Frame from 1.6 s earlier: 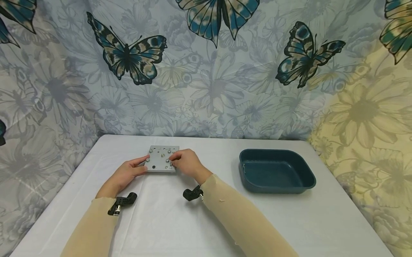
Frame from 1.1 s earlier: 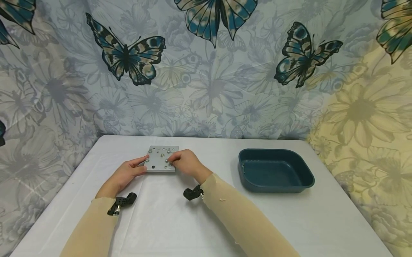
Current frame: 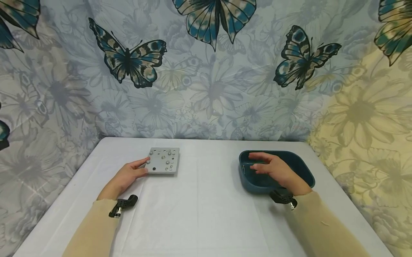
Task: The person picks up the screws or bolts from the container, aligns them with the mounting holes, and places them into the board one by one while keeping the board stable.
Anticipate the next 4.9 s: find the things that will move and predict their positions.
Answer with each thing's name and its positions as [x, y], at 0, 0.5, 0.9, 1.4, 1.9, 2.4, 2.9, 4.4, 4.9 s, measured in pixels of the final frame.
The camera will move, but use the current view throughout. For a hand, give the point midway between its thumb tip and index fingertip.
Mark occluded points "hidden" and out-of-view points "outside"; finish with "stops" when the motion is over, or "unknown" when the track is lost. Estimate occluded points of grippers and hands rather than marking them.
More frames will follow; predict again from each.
short silver screw: hidden hidden hidden hidden hidden hidden [246, 170] [233, 146] [195, 149]
right hand: [257, 160] [252, 172] [252, 175] [252, 175] [252, 176] [252, 176] [252, 177] [239, 141] [201, 146]

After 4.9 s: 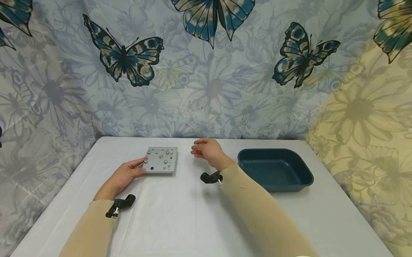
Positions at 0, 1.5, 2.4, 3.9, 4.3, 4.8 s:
short silver screw: [193, 148] [171, 154] stops
right hand: [199, 145] [176, 152] [195, 143] [251, 168] [250, 171] [250, 173]

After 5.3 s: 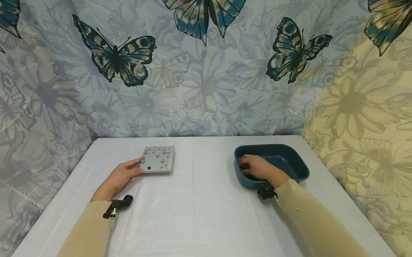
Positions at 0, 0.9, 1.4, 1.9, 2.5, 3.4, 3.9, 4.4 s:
thin silver screw: hidden [242, 166] [247, 154] [251, 141] [215, 129] [170, 144] stops
right hand: [245, 171] [247, 168] [252, 154] [254, 140] [222, 124] [176, 143] stops

